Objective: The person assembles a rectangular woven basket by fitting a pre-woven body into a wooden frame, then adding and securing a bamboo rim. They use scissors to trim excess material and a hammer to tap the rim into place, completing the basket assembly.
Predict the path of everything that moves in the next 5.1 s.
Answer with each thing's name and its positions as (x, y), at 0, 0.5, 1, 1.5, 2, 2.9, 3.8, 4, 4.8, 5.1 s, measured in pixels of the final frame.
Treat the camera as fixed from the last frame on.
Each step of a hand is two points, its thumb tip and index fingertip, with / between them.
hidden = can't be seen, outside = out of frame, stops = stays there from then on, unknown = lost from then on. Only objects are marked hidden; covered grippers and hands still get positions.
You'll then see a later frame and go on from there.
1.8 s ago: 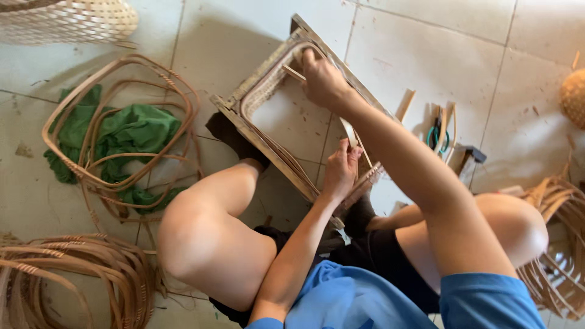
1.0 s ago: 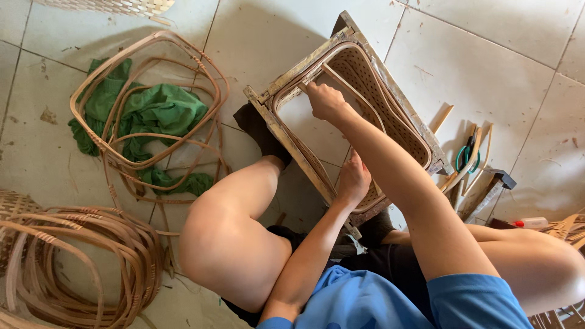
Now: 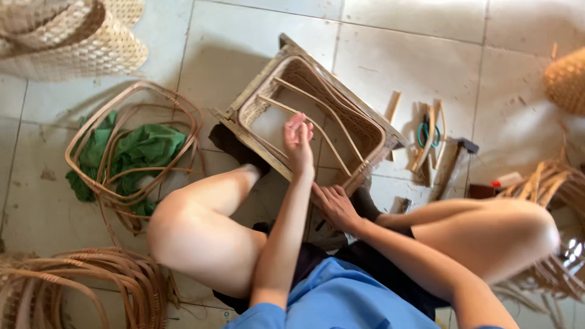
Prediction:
wooden frame with woven basket: (309, 123) (313, 95) (332, 85) (308, 107) (317, 121) (315, 129) (331, 118) (332, 116) (325, 113) (325, 113)
hammer: (456, 167) (456, 167) (456, 167) (453, 190) (460, 177) (410, 110) (289, 78) (282, 86) (417, 122) (441, 164)
left hand: (303, 118)/(301, 110) outside (294, 145)/(292, 114) (303, 167)/(302, 145) (329, 107)/(321, 79) (341, 95)/(323, 75) (266, 160)/(254, 145) (264, 158)/(255, 148) (290, 161)/(290, 156) (257, 174)/(261, 173)
right hand: (318, 214)/(313, 183) (329, 173)/(319, 141) (434, 111)/(435, 87) (443, 169)/(467, 162) (449, 161)/(453, 166) (403, 112)/(408, 110) (287, 92)/(287, 79) (284, 102)/(285, 95) (413, 136)/(423, 125) (434, 161)/(451, 155)

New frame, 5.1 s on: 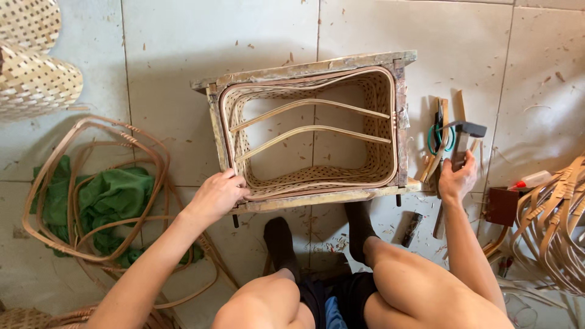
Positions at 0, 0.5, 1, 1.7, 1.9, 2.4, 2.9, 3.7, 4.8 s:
short bamboo strip: (404, 120) (404, 120) (404, 120) (404, 120) (404, 120) (404, 120) (450, 61) (364, 144) (361, 157)
left hand: (242, 198)/(247, 195) (240, 191)/(243, 189) (241, 188)/(241, 189) (333, 212)/(328, 188) (332, 212)/(330, 188) (329, 215)/(328, 189) (333, 211)/(332, 190) (340, 210)/(333, 192) (325, 88)/(326, 72)
right hand: (446, 153)/(467, 145) (316, 183)/(311, 173) (310, 186)/(306, 180) (437, 134)/(446, 127) (436, 132)/(455, 122) (401, 100)/(412, 94) (439, 55)/(444, 52) (363, 82)/(356, 88) (348, 95)/(350, 94)

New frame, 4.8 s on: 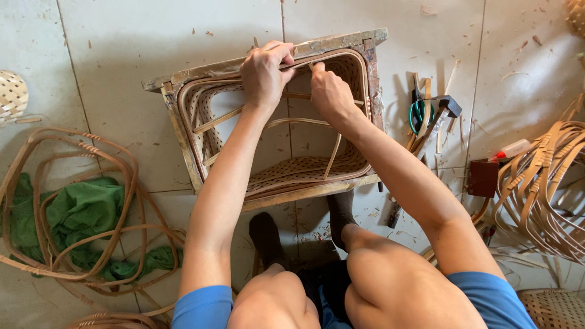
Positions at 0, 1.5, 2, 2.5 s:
left hand: (293, 70)/(292, 53) (304, 197)/(292, 181) (293, 134)/(287, 121) (280, 63)/(279, 55)
right hand: (319, 75)/(321, 74) (311, 56)/(304, 62) (307, 74)/(308, 79) (310, 85)/(315, 82)

